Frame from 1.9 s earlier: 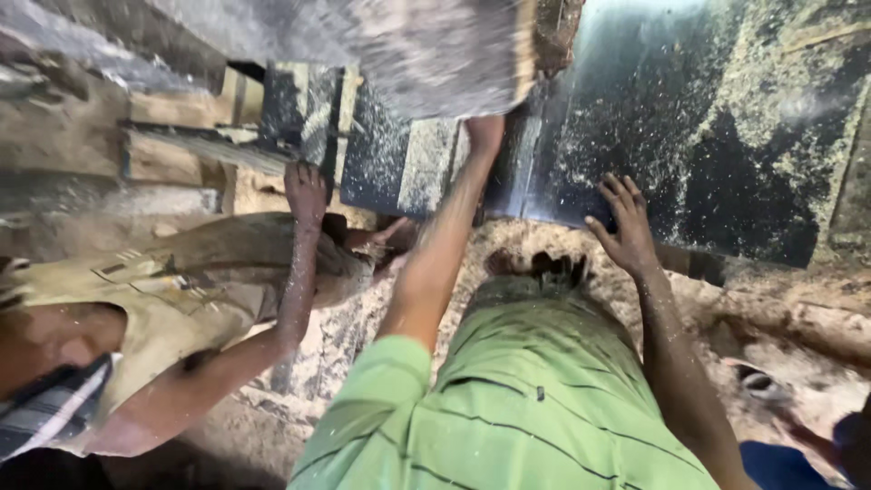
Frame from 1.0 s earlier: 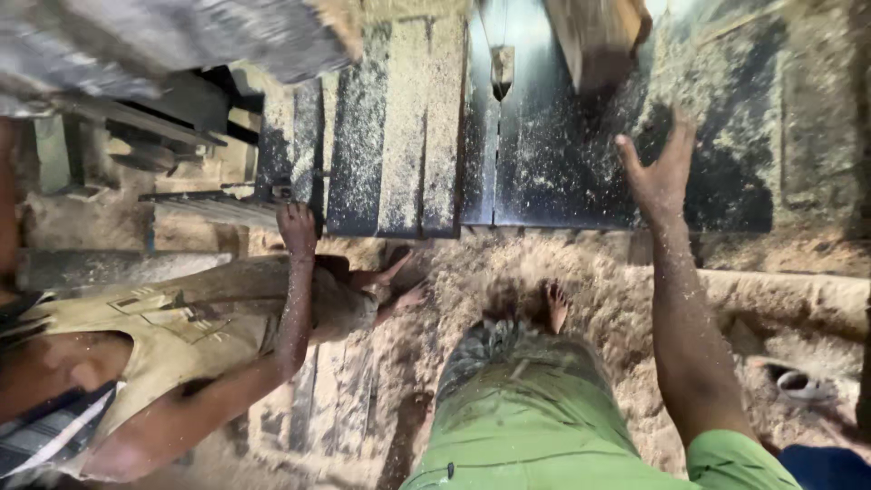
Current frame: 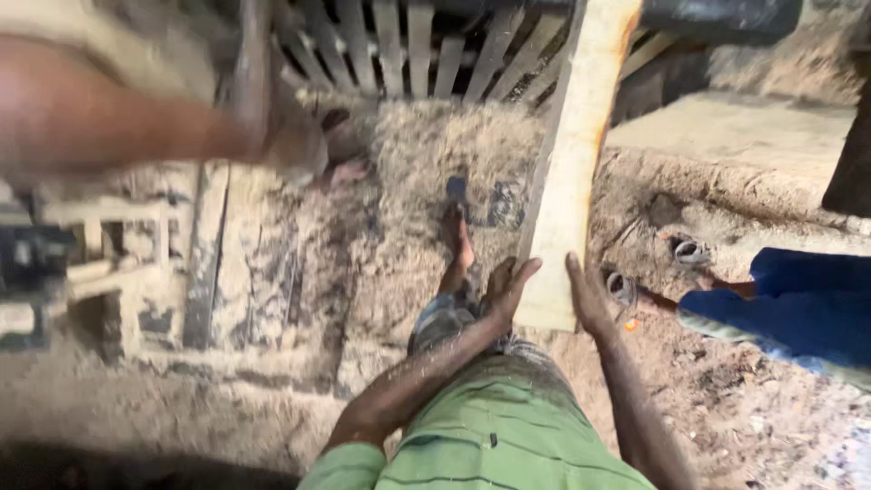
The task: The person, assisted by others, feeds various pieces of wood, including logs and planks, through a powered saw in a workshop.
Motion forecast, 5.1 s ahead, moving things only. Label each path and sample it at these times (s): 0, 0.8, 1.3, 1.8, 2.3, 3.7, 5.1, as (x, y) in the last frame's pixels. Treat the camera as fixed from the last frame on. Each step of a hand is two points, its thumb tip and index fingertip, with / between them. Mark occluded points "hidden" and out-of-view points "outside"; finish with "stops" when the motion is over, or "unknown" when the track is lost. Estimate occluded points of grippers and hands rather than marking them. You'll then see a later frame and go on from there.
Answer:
pale sawn plank with bark edge: (578, 150) (493, 125) (511, 38) outside outside outside outside
left hand: (532, 265)/(517, 262) (492, 284)/(483, 289) (503, 232)/(477, 228) (537, 162)/(523, 156) (556, 110)/(558, 83) (521, 161)/(514, 159) (603, 106)/(594, 103)
right hand: (574, 257)/(576, 251) (524, 278)/(528, 271) (535, 223)/(537, 221) (571, 148)/(572, 149) (592, 56)/(609, 34) outside (633, 304)/(629, 298)

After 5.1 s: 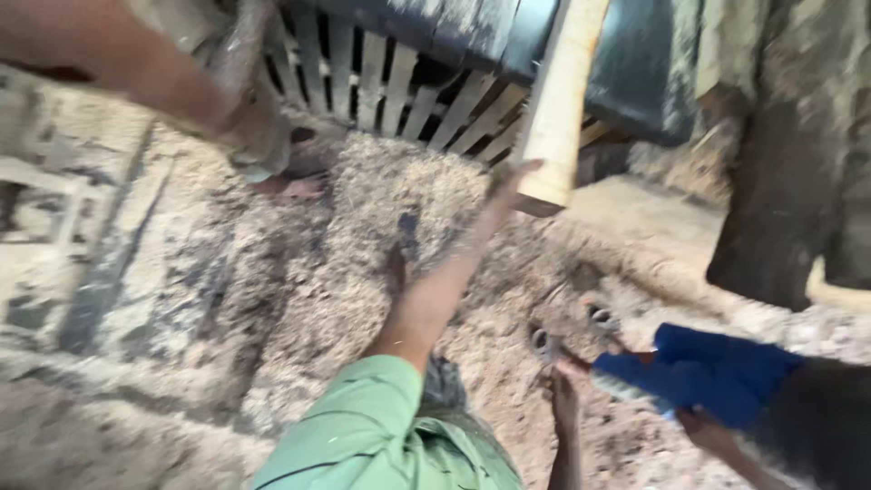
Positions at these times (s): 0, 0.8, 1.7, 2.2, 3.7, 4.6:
pale sawn plank with bark edge: (565, 88) (454, 206) (510, 85) outside outside outside
bark-covered slab with orange marks: (728, 54) (728, 54) (728, 54) (728, 54) outside (633, 35)
left hand: (539, 176)/(533, 170) (391, 385)/(386, 365) (457, 246)/(443, 242) (489, 127)/(478, 135) outside (496, 167)/(490, 164)
right hand: (547, 360)/(545, 353) (445, 252)/(468, 233) (509, 121)/(519, 113) (525, 80)/(544, 67) (678, 66)/(716, 50) (509, 174)/(560, 157)

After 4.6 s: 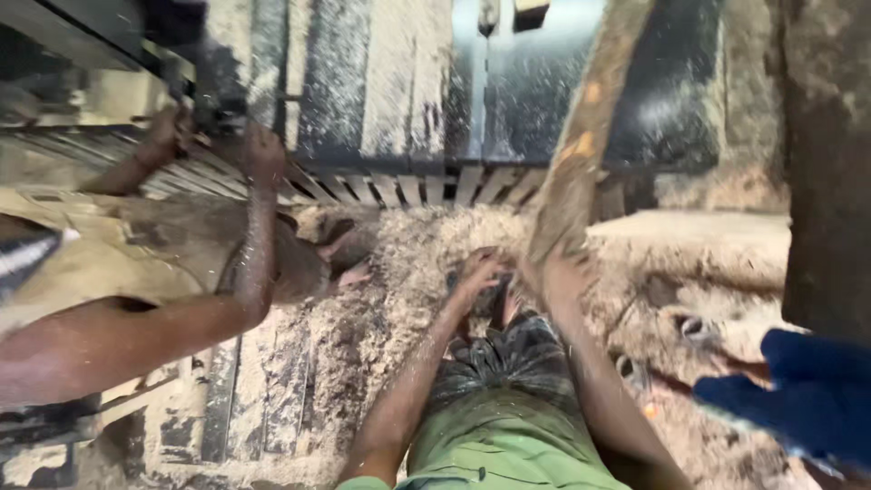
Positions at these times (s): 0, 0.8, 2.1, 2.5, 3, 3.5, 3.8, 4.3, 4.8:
bark-covered slab with orange marks: (588, 129) (435, 284) (447, 72) (451, 39) (453, 40) (444, 18) (403, 35) (403, 35) hidden
dark bark-covered log: (830, 163) (830, 163) (830, 163) (830, 163) (830, 163) (830, 163) (830, 163) (830, 163) (636, 244)
left hand: (502, 264)/(499, 255) (435, 428)/(434, 418) (400, 218)/(424, 180) (417, 112)/(425, 79) (420, 283)/(415, 271) (400, 314)/(395, 316) (405, 322)/(401, 324) (375, 320)/(365, 313) (564, 297)/(534, 282)
right hand: (522, 256)/(570, 227) (444, 364)/(471, 325) (446, 166)/(459, 122) (473, 94)/(477, 59) (485, 113)/(492, 84) (478, 71)/(484, 41) (444, 142)/(450, 110) (674, 331)/(672, 326) (587, 258)/(557, 253)

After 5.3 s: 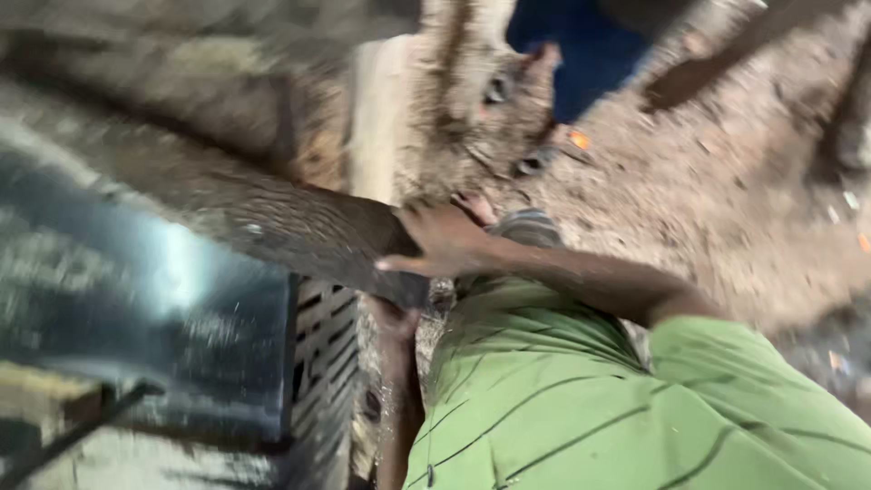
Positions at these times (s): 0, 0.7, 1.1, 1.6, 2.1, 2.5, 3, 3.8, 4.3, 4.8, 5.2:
dark bark-covered log: (225, 204) (240, 201) (296, 183) (298, 169) (297, 151) (269, 131) (254, 69) (393, 269) (423, 332) (440, 306) (468, 297)
left hand: (347, 296)/(367, 256) (315, 310)/(323, 309) (392, 232)/(328, 264) (416, 216)/(348, 250) (369, 263)/(386, 237) (345, 216)/(366, 176) (292, 179)/(323, 127) (480, 371)/(486, 327) (514, 362)/(530, 323) (501, 333)/(513, 296) (519, 330)/(532, 293)
right hand: (384, 266)/(398, 208) (386, 237)/(398, 235) (384, 198)/(375, 230) (408, 191)/(390, 225) (426, 153)/(438, 131) (352, 163)/(360, 179) (307, 102)/(320, 123) (524, 263)/(517, 265) (529, 298)/(515, 291) (518, 270)/(508, 253) (541, 253)/(531, 245)

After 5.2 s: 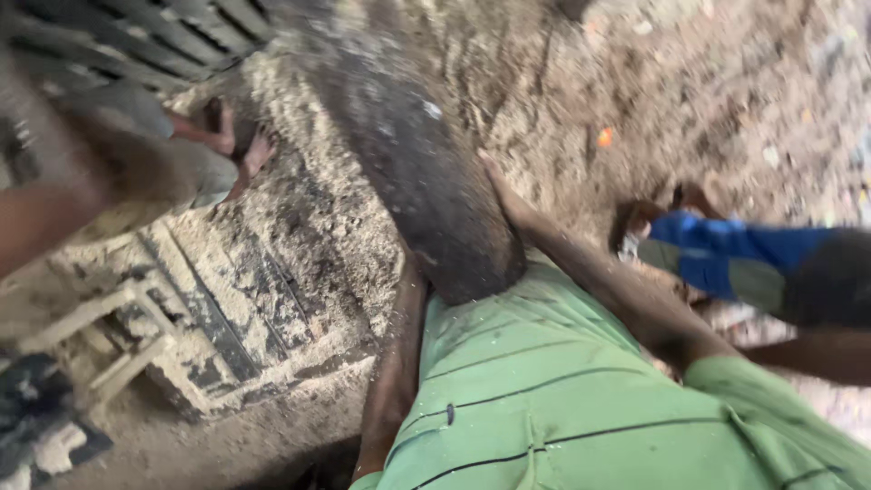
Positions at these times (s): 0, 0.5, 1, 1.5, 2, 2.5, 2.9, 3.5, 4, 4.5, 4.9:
dark bark-covered log: (401, 143) (348, 73) (343, 55) outside outside outside outside outside outside outside outside
left hand: (402, 222)/(434, 204) (387, 206)/(412, 182) (389, 174)/(415, 150) (374, 147)/(390, 137) (359, 129)/(401, 116) (319, 56)/(381, 40) outside outside outside outside (352, 83)/(352, 95)
right hand: (495, 157)/(470, 162) (488, 146)/(456, 168) (489, 139)/(462, 152) (479, 99)/(445, 116) (477, 74)/(468, 57) (424, 82)/outside outside outside outside outside outside

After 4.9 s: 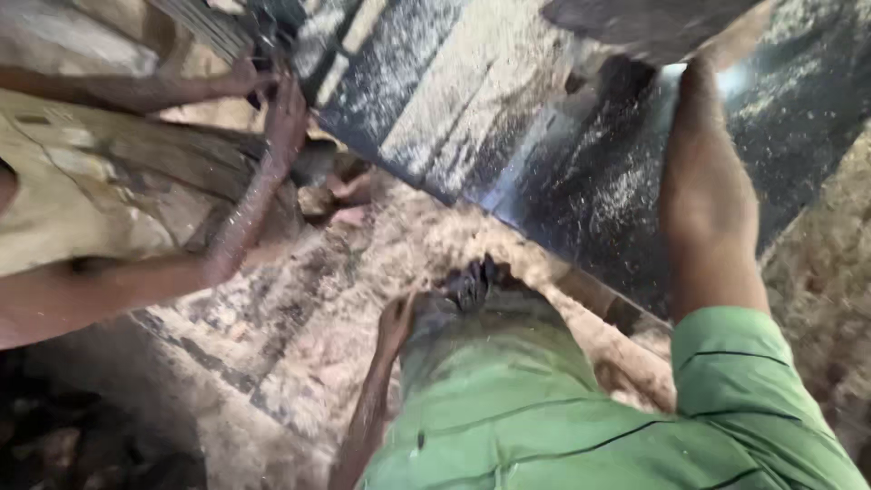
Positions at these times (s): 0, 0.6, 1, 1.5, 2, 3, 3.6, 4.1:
dark bark-covered log: (653, 48) (738, 121) (704, 252) (563, 352) (399, 410) (493, 211) (528, 155) (555, 121)
left hand: (412, 302)/(408, 299) (386, 318)/(384, 323) (423, 309)/(419, 303) (429, 397)/(432, 386) outside/(338, 472) (421, 369)/(409, 288) (506, 236)/(491, 174) (502, 209)/(490, 161)
right hand: outside/(796, 1) (545, 266)/(550, 246) (647, 323)/(682, 313) (497, 405)/(554, 394) (355, 489)/(406, 469) (445, 314)/(484, 294) (522, 207)/(559, 189) (556, 210)/(580, 193)

